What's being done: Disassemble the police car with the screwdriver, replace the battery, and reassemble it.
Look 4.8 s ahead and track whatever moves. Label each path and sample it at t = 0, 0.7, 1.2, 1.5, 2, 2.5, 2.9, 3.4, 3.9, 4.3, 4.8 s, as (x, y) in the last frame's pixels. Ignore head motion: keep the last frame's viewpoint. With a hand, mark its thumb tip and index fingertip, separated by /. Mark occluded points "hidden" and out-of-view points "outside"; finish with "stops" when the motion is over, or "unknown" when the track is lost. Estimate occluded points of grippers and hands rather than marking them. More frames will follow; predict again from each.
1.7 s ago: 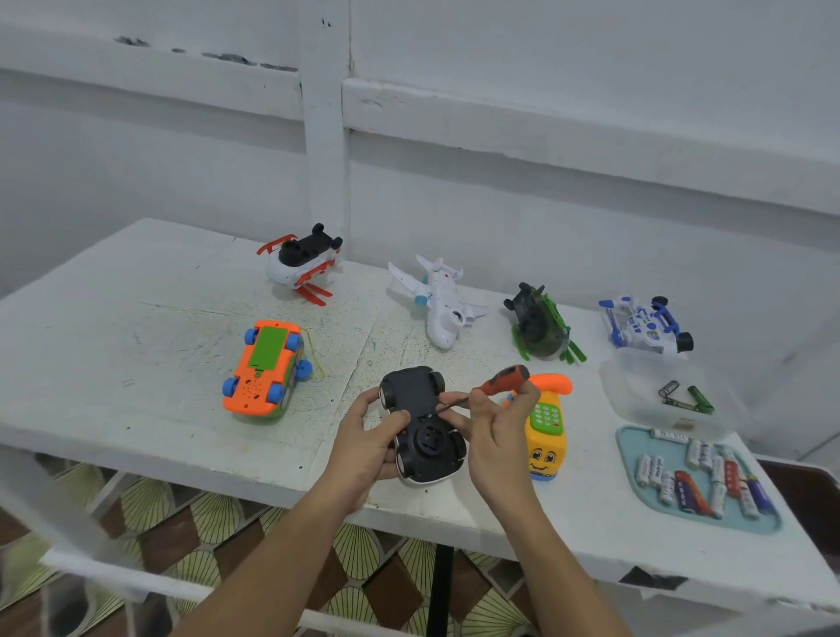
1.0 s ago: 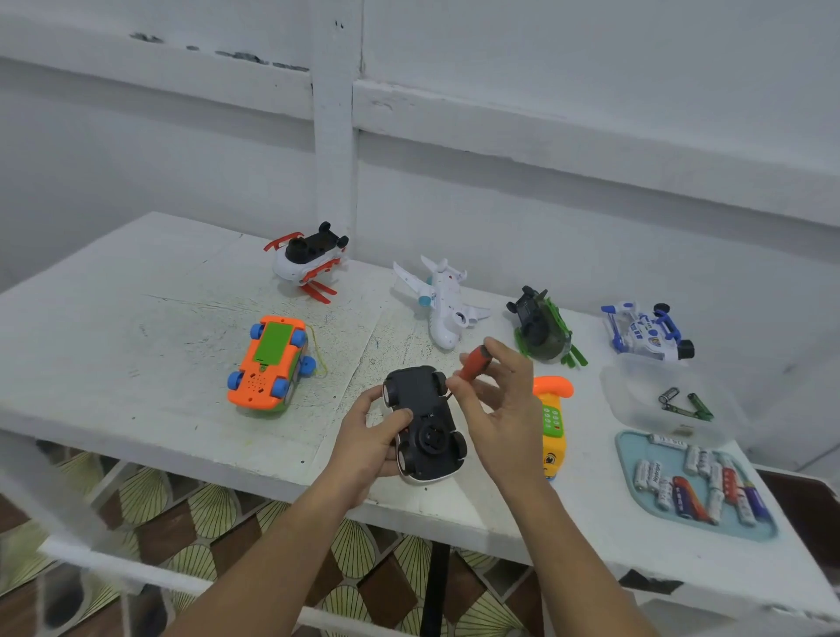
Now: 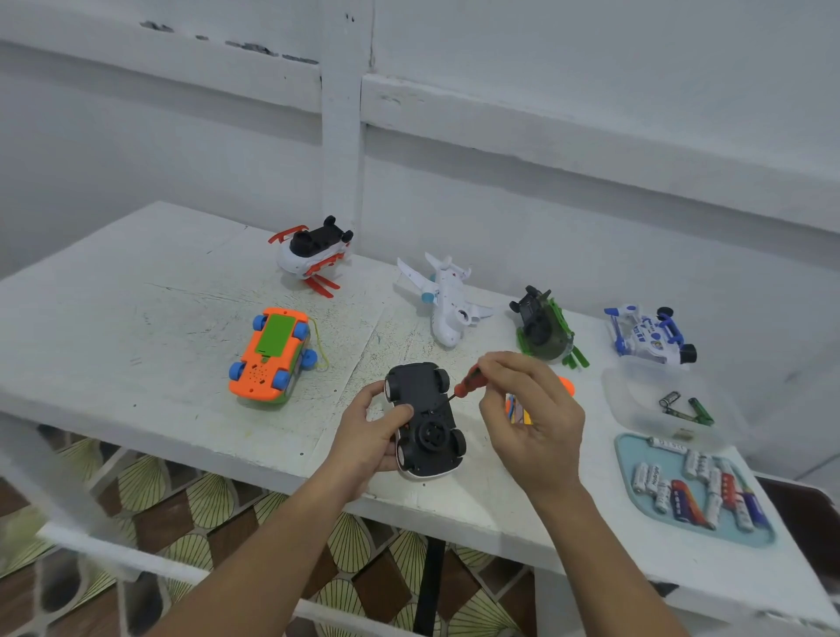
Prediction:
red-handled screwdriver: (466, 385) (462, 383) (462, 398) (466, 391) (458, 393) (463, 401) (461, 398) (461, 394) (633, 430) (584, 456) (584, 459)
right hand: (501, 376)/(487, 361) (476, 376)/(475, 355) (460, 378)/(486, 382) (474, 387)/(481, 387) (458, 380)/(474, 377) (461, 373)/(491, 372) (458, 373)/(487, 369) (451, 365)/(488, 370) (637, 427)/(645, 454) (584, 459)/(590, 466) (529, 391)/(516, 388)

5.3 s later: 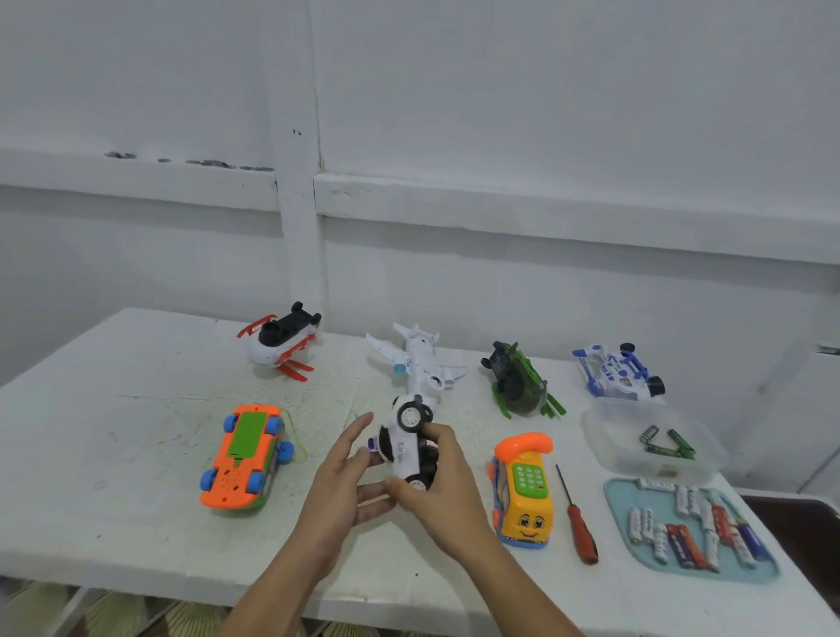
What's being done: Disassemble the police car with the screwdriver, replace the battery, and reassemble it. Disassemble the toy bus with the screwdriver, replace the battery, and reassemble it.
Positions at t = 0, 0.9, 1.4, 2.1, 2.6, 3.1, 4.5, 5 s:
white toy police car: (408, 443) (404, 473) stops
red-handled screwdriver: (576, 517) (576, 517) (576, 517) (576, 517) (576, 517) (576, 517) (796, 429) (774, 434)
orange and green toy bus: (245, 458) (245, 458) (245, 458) (245, 456) (310, 403) (544, 436) (619, 482) (628, 482)
green battery cover: (247, 435) (247, 435) (247, 435) (247, 434) (313, 382) (542, 412) (608, 452) (616, 452)
left hand: (371, 449)/(380, 412) (391, 459)/(391, 430) (390, 456)/(383, 430) (210, 472)/(190, 445) (296, 429)/(282, 409) (542, 471)/(519, 388) (635, 493)/(587, 437) (644, 489)/(594, 437)
right hand: (389, 481)/(408, 432) (421, 472)/(409, 472) (423, 472)/(440, 442) (257, 466)/(270, 439) (332, 424)/(328, 380) (585, 455)/(558, 410) (825, 401)/(799, 407) (789, 409)/(764, 415)

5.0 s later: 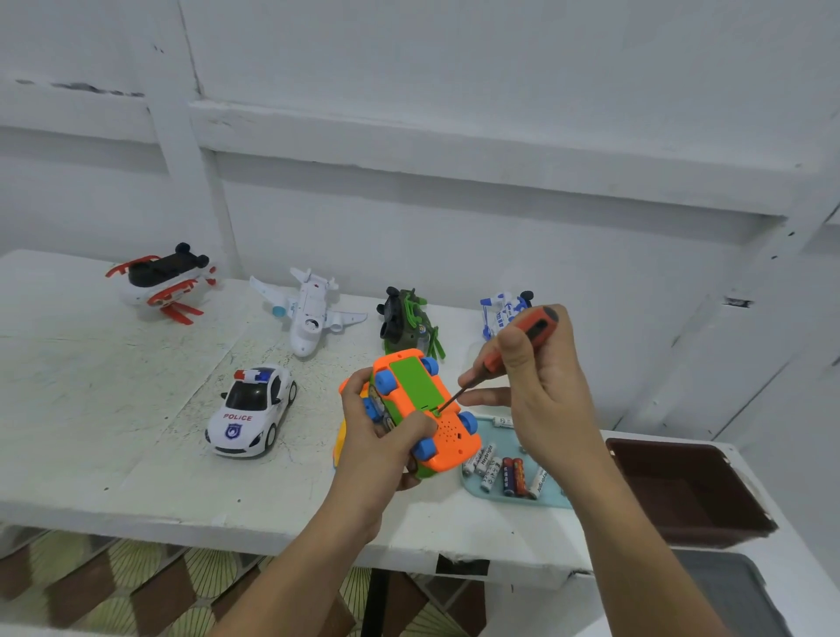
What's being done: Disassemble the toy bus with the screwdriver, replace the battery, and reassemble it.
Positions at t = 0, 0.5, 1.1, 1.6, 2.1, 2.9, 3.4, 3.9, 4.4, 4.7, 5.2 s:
red-handled screwdriver: (503, 355) (505, 357) (504, 348) (488, 325) (481, 337) (509, 332) (508, 336) (526, 337) (544, 337) (566, 351) (557, 393)
orange and green toy bus: (423, 412) (420, 413) (424, 415) (423, 405) (426, 409) (442, 404) (447, 409) (460, 408) (454, 406) (453, 405) (464, 409)
green battery cover: (416, 384) (416, 383) (419, 384) (416, 374) (419, 378) (433, 373) (438, 379) (450, 377) (440, 376) (436, 375) (445, 375)
left hand: (428, 417)/(387, 367) (427, 419)/(386, 366) (428, 421)/(385, 364) (425, 400)/(381, 358) (426, 407)/(380, 358) (443, 402)/(398, 355) (449, 406)/(404, 363) (462, 403)/(422, 361) (451, 403)/(416, 366) (450, 401)/(417, 369) (458, 396)/(442, 379)
right hand: (507, 328)/(504, 338) (515, 325)/(508, 336) (486, 331)/(513, 305) (451, 321)/(487, 271) (466, 331)/(463, 274) (518, 318)/(506, 267) (501, 322)/(490, 274) (508, 327)/(515, 276) (515, 357)/(566, 270) (533, 362)/(610, 285) (528, 393)/(552, 364)

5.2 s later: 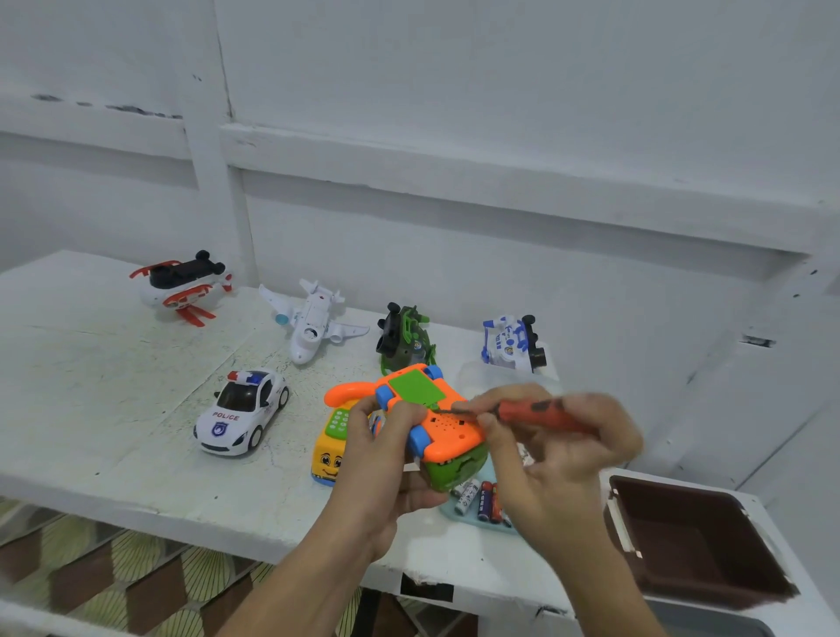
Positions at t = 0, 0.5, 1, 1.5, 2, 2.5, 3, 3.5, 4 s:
red-handled screwdriver: (514, 412) (540, 405) (493, 375) (452, 393) (449, 410) (429, 460) (491, 385) (573, 299) (568, 295)
orange and green toy bus: (430, 423) (434, 414) (430, 421) (397, 417) (363, 423) (320, 413) (364, 387) (487, 345) (506, 347)
green battery cover: (417, 389) (423, 381) (427, 390) (413, 397) (415, 409) (411, 478) stops
black and red battery: hidden hidden hidden hidden (382, 401) (341, 393) (381, 365) (492, 333) (509, 338)
black and red battery: hidden hidden hidden hidden (365, 400) (322, 392) (362, 363) (484, 327) (507, 332)
left hand: (423, 409)/(412, 392) (429, 404)/(413, 381) (431, 421)/(388, 369) (414, 427)/(371, 362) (377, 425)/(337, 367) (327, 416)/(293, 363) (364, 394)/(346, 340) (486, 352)/(473, 305) (509, 351)/(495, 307)
right hand: (486, 410)/(513, 383) (503, 402)/(589, 380) (459, 384)/(465, 336) (420, 407)/(426, 409) (424, 424)/(433, 423) (428, 491)/(432, 484) (472, 366)/(467, 390) (554, 294)/(552, 298) (545, 296)/(548, 299)

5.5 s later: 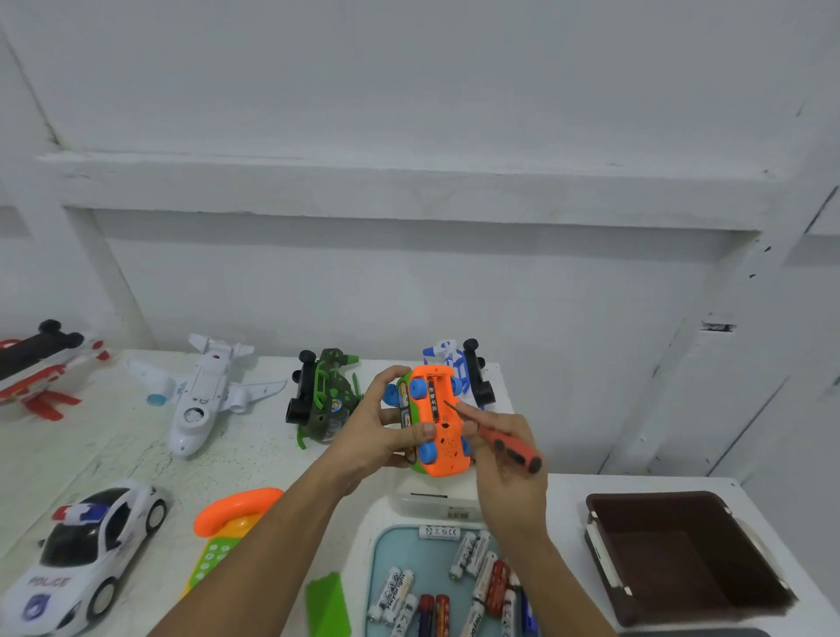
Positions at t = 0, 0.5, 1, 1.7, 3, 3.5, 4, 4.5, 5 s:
red-handled screwdriver: (496, 437) (483, 447) (554, 437) (397, 482) (336, 501) stops
orange and green toy bus: (434, 420) (430, 414) (422, 423) (327, 405) (277, 630) outside outside outside outside
red battery: (496, 587) (496, 587) (496, 587) (496, 587) hidden (485, 562) outside outside outside
black and red battery: (434, 399) (431, 392) (463, 456) stops
left hand: (437, 428)/(416, 373) (434, 420)/(411, 369) (432, 431)/(410, 369) (325, 421)/(293, 362) outside/(261, 530) outside/(283, 579) outside/(267, 619) outside/(265, 629) outside/(283, 597)
right hand: (469, 425)/(468, 411) (455, 434)/(450, 416) (532, 425)/(538, 421) (388, 511)/(396, 505) (506, 571)/(506, 575) (479, 567)/(480, 554) outside outside (434, 585)/(418, 566)

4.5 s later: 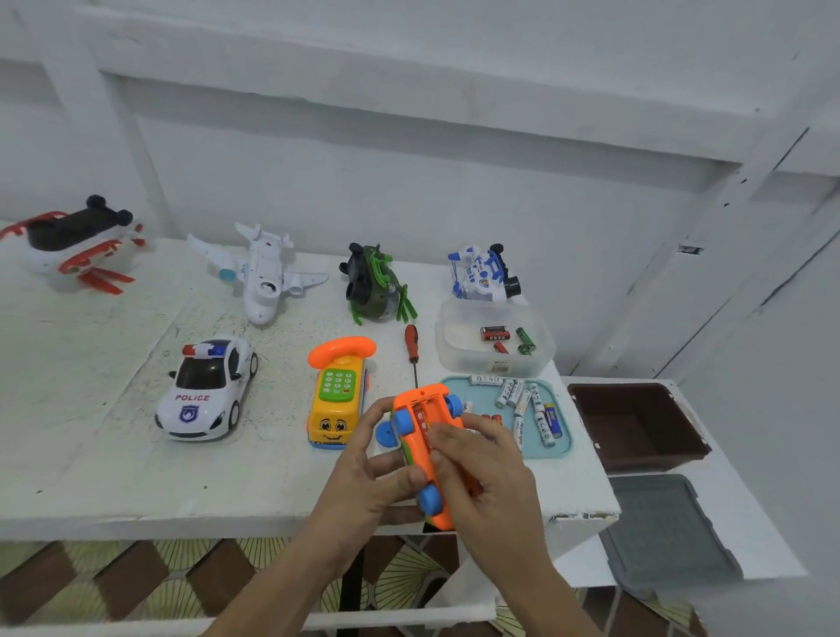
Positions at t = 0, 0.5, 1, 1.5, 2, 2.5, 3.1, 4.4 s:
orange and green toy bus: (428, 454) (443, 440) (446, 447) (446, 447) (448, 450) (438, 469) (367, 499) (370, 503)
green battery cover: hidden hidden hidden hidden hidden hidden (401, 421) (367, 470)
red battery: (423, 420) (425, 419) (431, 425) (431, 425) (434, 429) (423, 444) (356, 471) hidden
orange-red battery: (496, 420) (496, 420) (504, 403) (451, 417) (449, 424) (438, 437) (367, 467) hidden
left hand: (430, 476)/(406, 405) (448, 455)/(404, 395) (447, 464)/(411, 402) (451, 458)/(412, 399) (448, 464)/(411, 403) (437, 491)/(401, 418) (363, 528)/(326, 448) (366, 532)/(334, 446)
right hand: (439, 447)/(426, 425) (513, 388)/(499, 378) (496, 405)/(498, 403) (447, 404)/(448, 393) (441, 400)/(447, 400) (451, 391)/(454, 401) (413, 428)/(414, 409) (365, 466)/(378, 454)

